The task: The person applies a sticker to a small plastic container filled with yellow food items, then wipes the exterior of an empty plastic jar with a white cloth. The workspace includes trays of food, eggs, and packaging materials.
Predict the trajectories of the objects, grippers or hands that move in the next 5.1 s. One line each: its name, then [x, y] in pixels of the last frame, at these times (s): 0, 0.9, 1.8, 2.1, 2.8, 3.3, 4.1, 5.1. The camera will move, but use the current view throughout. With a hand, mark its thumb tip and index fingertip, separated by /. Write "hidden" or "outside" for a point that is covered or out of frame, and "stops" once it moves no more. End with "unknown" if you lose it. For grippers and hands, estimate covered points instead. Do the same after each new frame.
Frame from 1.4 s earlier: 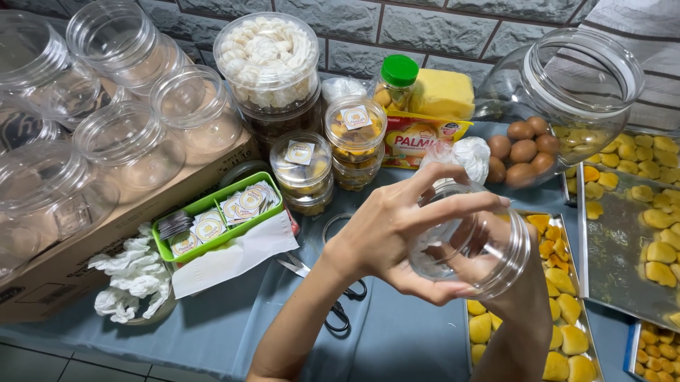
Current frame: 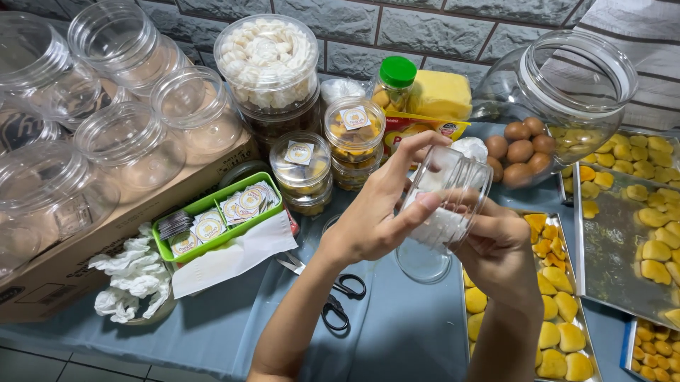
small clear plastic jar: [446, 198] [455, 202] [428, 216] [429, 221] [435, 225] [384, 206] [414, 226] [414, 203]
white wiping tissue: [438, 224] [434, 189] [547, 214] [559, 244] [409, 264] [472, 266] [409, 280] [402, 227]
left hand: [438, 199]/[445, 146] [456, 200]/[448, 151] [377, 184]/[445, 158] [375, 196]/[449, 161] [408, 235]/[455, 166] [316, 203]/[392, 139] [375, 225]/[446, 173] [385, 222]/[433, 154]
right hand: [441, 236]/[433, 218] [443, 203]/[449, 176] [544, 209]/[565, 224] [543, 270]/[558, 256] [421, 270]/[395, 229] [497, 291]/[464, 263] [428, 288]/[404, 273] [400, 243]/[388, 219]

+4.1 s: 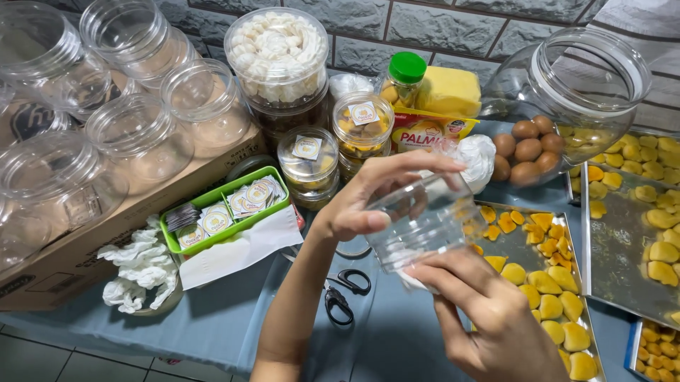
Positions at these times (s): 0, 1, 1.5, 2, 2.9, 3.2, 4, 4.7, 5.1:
small clear plastic jar: [423, 221] [423, 198] [390, 192] [431, 215] [459, 213] [463, 204] [433, 184] [457, 200] [444, 215]
white wiping tissue: [414, 276] [408, 222] [437, 257] [391, 223] [451, 189] [456, 207] [493, 210] [429, 203] [446, 195]
left hand: [383, 219]/[456, 168] [393, 216]/[442, 148] [331, 204]/[405, 136] [411, 238]/[458, 166] [442, 250]/[468, 160] [446, 247]/[470, 157] [419, 210]/[442, 130] [439, 225]/[474, 170] [419, 191]/[473, 167]
right hand: [433, 285]/[410, 268] [406, 239]/[394, 214] [473, 271]/[442, 252] [410, 246]/[392, 231] [461, 214]/[473, 180] [466, 227]/[461, 193] [498, 214]/[494, 187] [436, 215]/[439, 197] [421, 217]/[416, 204]

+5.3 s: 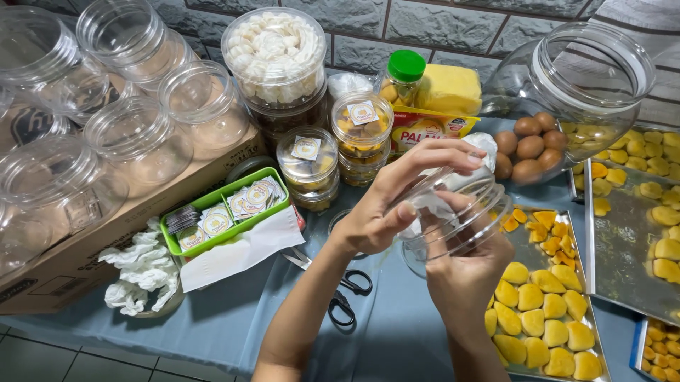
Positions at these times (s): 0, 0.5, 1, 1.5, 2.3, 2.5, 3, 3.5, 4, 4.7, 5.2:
small clear plastic jar: [450, 210] [454, 209] [448, 192] [468, 209] [460, 222] [463, 223] [452, 219] [459, 222] [460, 224] [462, 220] [460, 205]
white wiping tissue: [430, 207] [443, 219] [435, 196] [442, 209] [450, 216] [445, 229] [421, 219] [448, 221] [461, 217] [457, 217] [463, 217]
left hand: [409, 208]/[470, 169] [413, 207]/[471, 168] [419, 225]/[447, 161] [453, 239]/[480, 181] [449, 283]/[475, 185] [447, 286]/[473, 195] [440, 259]/[483, 178] [459, 278]/[480, 202] [455, 284]/[489, 206] [461, 257]/[488, 178] [449, 264]/[458, 183]
right hand: [421, 210]/[430, 200] [458, 238]/[457, 189] [441, 209]/[449, 182] [455, 217]/[461, 187] [458, 216]/[454, 210] [455, 233]/[447, 208] [432, 246]/[411, 221] [477, 237]/[462, 180] [496, 232]/[481, 182] [475, 236]/[470, 192] [487, 235]/[468, 186]

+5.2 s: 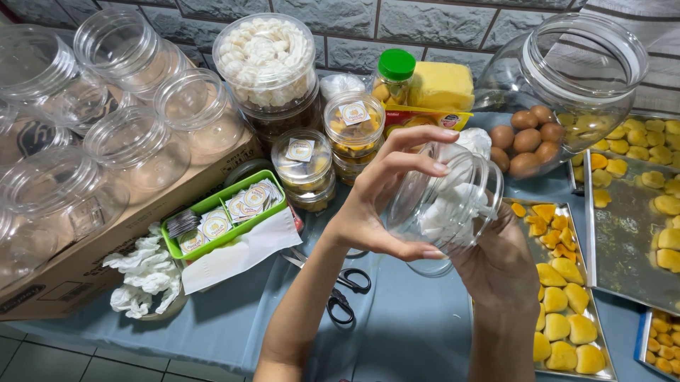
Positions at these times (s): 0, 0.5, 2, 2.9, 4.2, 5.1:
small clear plastic jar: [445, 199] [451, 212] [426, 199] [410, 182] [426, 186] [439, 212]
white wiping tissue: [455, 212] [433, 222] [449, 211] [459, 191] [466, 205] [503, 208]
left hand: [438, 258]/[442, 178] [417, 245]/[455, 154] [432, 255]/[434, 192] [435, 257]/[440, 165] [456, 233]/[451, 179] [471, 267]/[478, 219]
right hand: [478, 229]/[460, 181] [436, 217]/[444, 200] [463, 220]/[453, 185] [486, 208]/[459, 198] [484, 212]/[455, 217] [507, 216]/[489, 209]

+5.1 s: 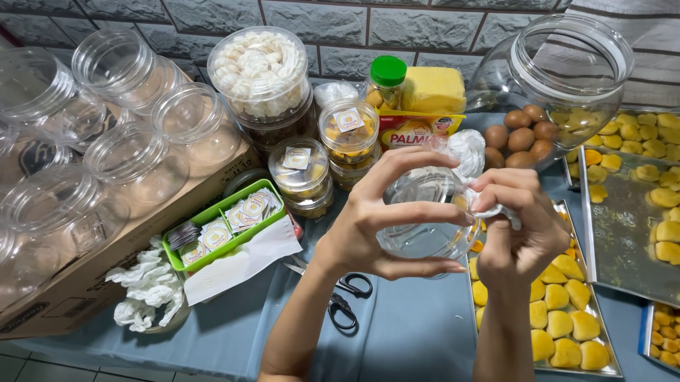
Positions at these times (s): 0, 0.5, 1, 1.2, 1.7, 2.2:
small clear plastic jar: [427, 214] [419, 207] [372, 184] [358, 183] [357, 166] [380, 177]
white wiping tissue: [491, 207] [459, 201] [418, 210] [416, 215] [431, 221] [439, 237]
left hand: [460, 267]/[464, 220] [419, 244]/[423, 190] [364, 240]/[348, 190] [369, 241]/[339, 197] [388, 219]/[349, 179] [398, 242]/[395, 182]
right hand: [496, 215]/[477, 209] [463, 188]/[452, 169] [415, 213]/[405, 197] [412, 220]/[405, 202] [413, 218]/[417, 217] [427, 222]/[434, 218]

